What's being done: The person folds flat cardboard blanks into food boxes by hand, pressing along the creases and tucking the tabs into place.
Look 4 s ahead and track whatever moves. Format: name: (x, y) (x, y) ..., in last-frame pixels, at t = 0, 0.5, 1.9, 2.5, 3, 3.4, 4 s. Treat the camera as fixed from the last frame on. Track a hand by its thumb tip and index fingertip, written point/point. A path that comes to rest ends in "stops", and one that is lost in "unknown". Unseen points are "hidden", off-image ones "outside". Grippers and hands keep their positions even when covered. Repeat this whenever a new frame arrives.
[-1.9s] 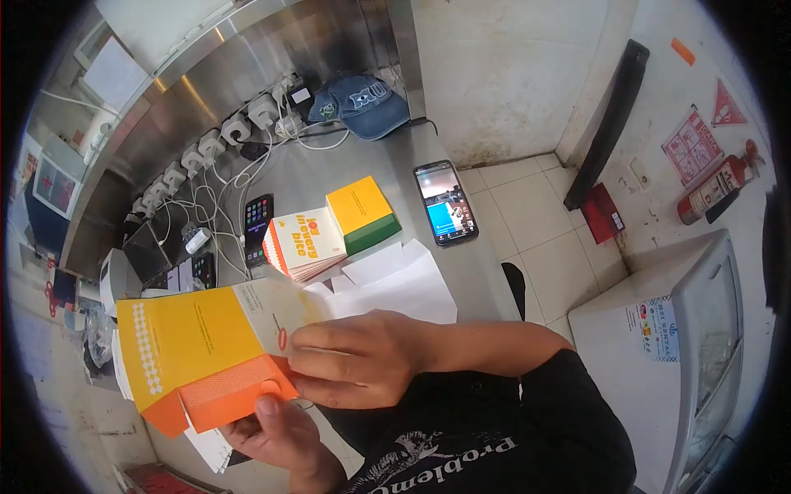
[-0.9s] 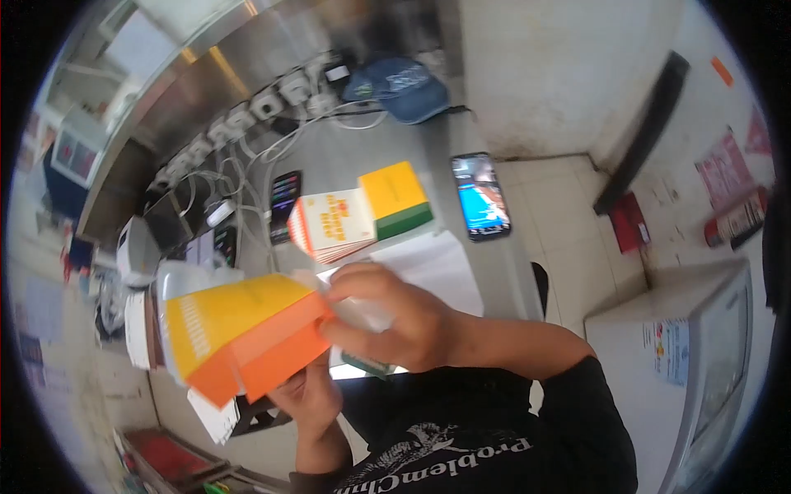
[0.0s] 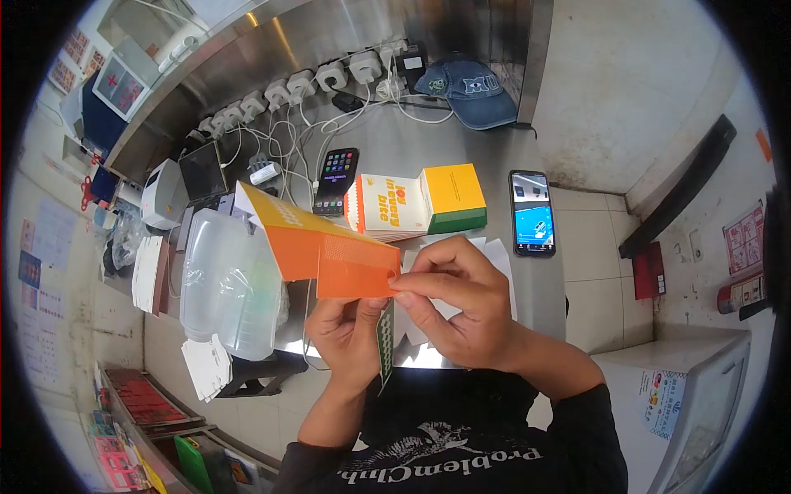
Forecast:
yellow, orange and green cardboard food box: (346, 259) (359, 241) (400, 255) (383, 263) (392, 258) (359, 266) (375, 293)
left hand: (382, 294)/(376, 275) (387, 307)/(371, 270) (378, 313)/(367, 300) (375, 308)/(364, 296) (415, 339)/(399, 305) (402, 318)/(405, 321) (321, 306)/(345, 278)
right hand: (405, 299)/(395, 283) (404, 308)/(411, 296) (423, 320)/(432, 307) (419, 321)/(430, 304) (426, 318)/(432, 301) (410, 318)/(435, 253) (403, 325)/(415, 324)

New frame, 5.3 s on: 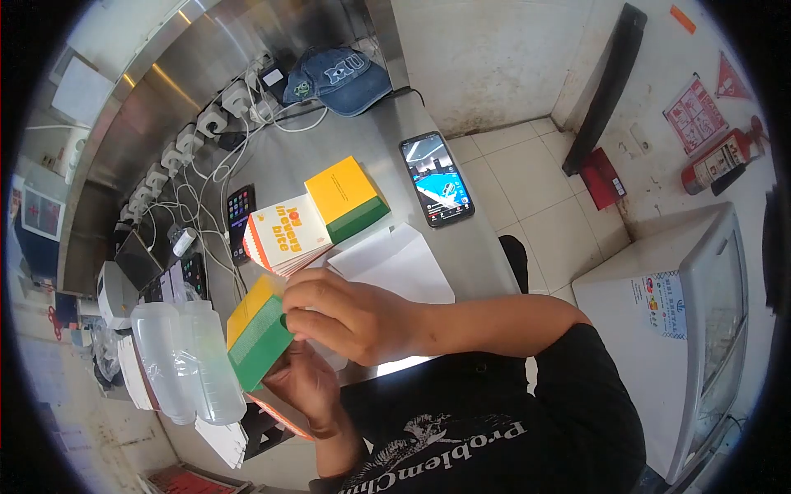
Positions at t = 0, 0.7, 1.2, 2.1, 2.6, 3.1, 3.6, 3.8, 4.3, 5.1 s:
yellow, orange and green cardboard food box: (260, 336) (243, 344) (211, 333) (236, 378) (249, 372) (255, 349) (269, 335) (271, 334) (268, 350) (254, 365)
left hand: (295, 333)/(270, 312) (299, 346)/(270, 329) (260, 380)/(228, 348) (264, 380)/(225, 368) (306, 362)/(285, 340) (294, 361)/(279, 336) (313, 373)/(292, 331) (312, 375)/(286, 339) (208, 397)/(196, 370) (281, 394)/(270, 381)
right hand: (310, 342)/(299, 322) (302, 363)/(290, 351) (296, 362)/(255, 355) (308, 369)/(293, 366) (302, 371)/(295, 366) (315, 368)/(303, 361) (322, 368)/(300, 353) (323, 367)/(314, 354) (331, 394)/(309, 314) (300, 400)/(290, 386)

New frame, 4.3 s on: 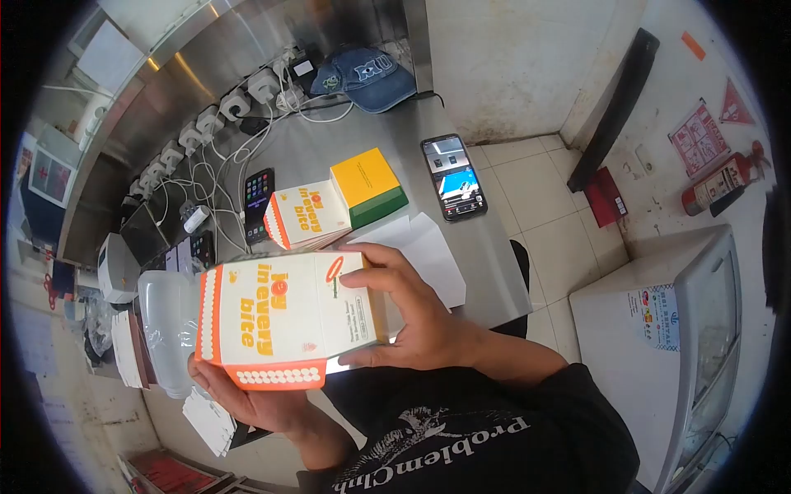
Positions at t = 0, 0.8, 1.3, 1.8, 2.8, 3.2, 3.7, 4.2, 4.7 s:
yellow, orange and green cardboard food box: (290, 315) (278, 326) (284, 295) (288, 297) (277, 312) (279, 331) (279, 332) (271, 348) (273, 342)
left hand: (219, 361)/(208, 335) (299, 360)/(288, 347) (300, 348)/(295, 342) (302, 344)/(293, 340) (298, 375)/(297, 348) (354, 347)/(318, 311) (274, 352)/(285, 317) (307, 356)/(297, 333) (320, 332)/(303, 316)
right hand: (350, 363)/(340, 278) (323, 363)/(317, 346) (326, 363)/(317, 347) (328, 360)/(318, 345) (330, 365)/(326, 351) (342, 343)/(325, 324) (339, 362)/(331, 354) (343, 351)/(336, 335) (338, 347)/(333, 332)

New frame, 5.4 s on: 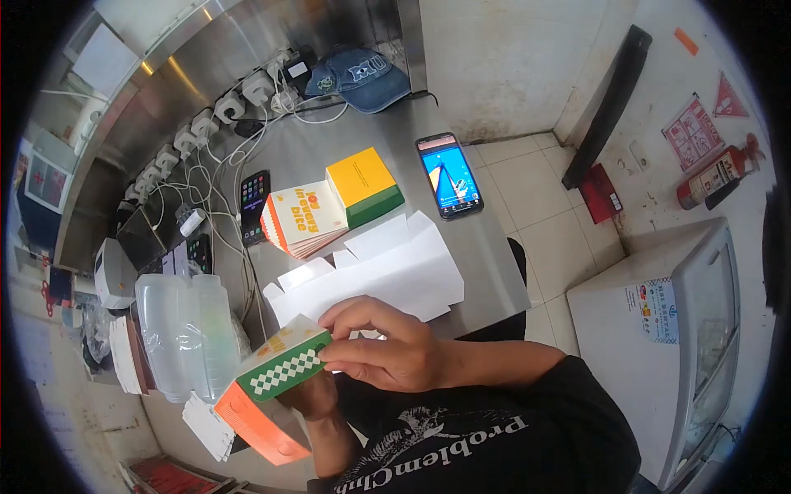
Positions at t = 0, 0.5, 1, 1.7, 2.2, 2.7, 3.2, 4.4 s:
yellow, orange and green cardboard food box: (272, 377) (281, 379) (273, 378) (267, 323) (297, 355) (332, 410) (344, 411) (315, 322)
left hand: (325, 349)/(308, 331) (319, 353)/(310, 339) (324, 359)/(308, 341) (300, 367)/(260, 335) (266, 407)/(243, 351) (279, 401)/(286, 392) (286, 383)/(302, 368) (281, 349)/(282, 339)
right hand: (335, 373)/(323, 353) (343, 367)/(330, 356) (340, 379)/(322, 369) (336, 373)/(339, 357) (355, 368)/(343, 362) (346, 411)/(331, 381) (318, 380)/(330, 370) (334, 327)/(326, 330)

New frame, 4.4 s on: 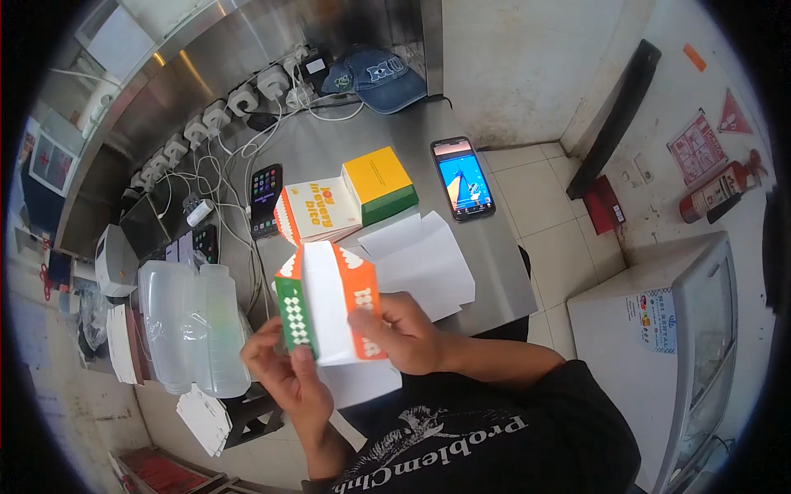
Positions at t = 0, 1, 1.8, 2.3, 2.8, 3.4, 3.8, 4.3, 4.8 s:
yellow, orange and green cardboard food box: (331, 315) (382, 121) (340, 198) (345, 203) (339, 206) (339, 217) (358, 199) stops
yellow, orange and green cardboard food box: (405, 266) (405, 266) (405, 266) (405, 266) (405, 266) (405, 266) (405, 266) (388, 263) (346, 279)
left hand: (295, 341)/(295, 331) (272, 329)/(240, 291) (320, 201)/(320, 173) (314, 247)/(301, 217) (312, 258)/(294, 219) (301, 264)/(287, 218) (420, 342)/(409, 300) (394, 310)/(389, 301) (330, 361)/(287, 322)
right hand: (351, 320)/(342, 324) (384, 148)/(386, 150) (350, 220)/(340, 192) (351, 219)/(343, 189) (352, 219)/(344, 188) (354, 217)/(346, 185) (354, 219)/(362, 180) (432, 220)/(441, 159) (389, 354)/(389, 355)

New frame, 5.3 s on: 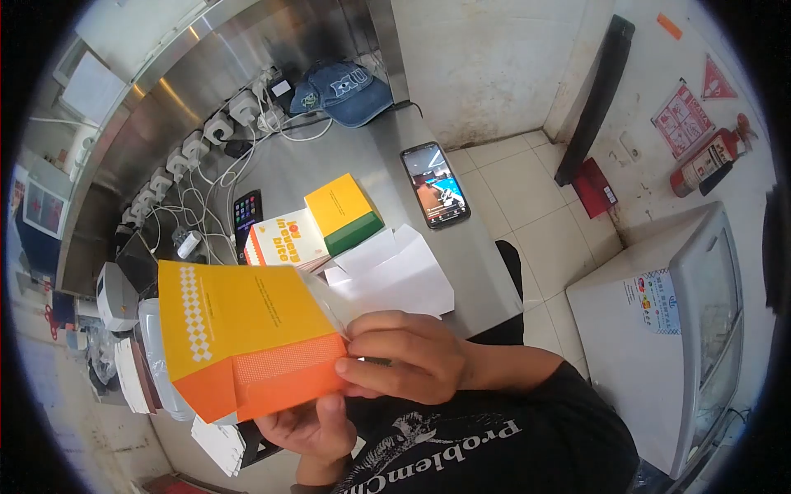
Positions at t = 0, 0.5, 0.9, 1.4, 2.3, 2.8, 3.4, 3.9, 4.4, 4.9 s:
yellow, orange and green cardboard food box: (266, 340) (263, 400) (238, 359) (246, 362) (272, 354) (282, 338) (272, 349) (268, 348) (260, 337) (260, 333)
left hand: (327, 387)/(268, 353) (338, 374)/(312, 349) (297, 368)/(284, 352) (297, 385)/(279, 356) (278, 378)/(259, 349) (298, 389)/(274, 354) (277, 394)/(264, 380) (299, 374)/(291, 358) (287, 369)/(278, 352) (298, 370)/(288, 370)
right hand: (348, 384)/(344, 368) (347, 382)/(341, 378) (337, 381)/(316, 370) (331, 394)/(323, 382) (324, 375)/(320, 366) (318, 371)/(309, 360) (319, 384)/(306, 370) (308, 366)/(307, 344) (310, 372)/(302, 351) (316, 376)/(300, 359)

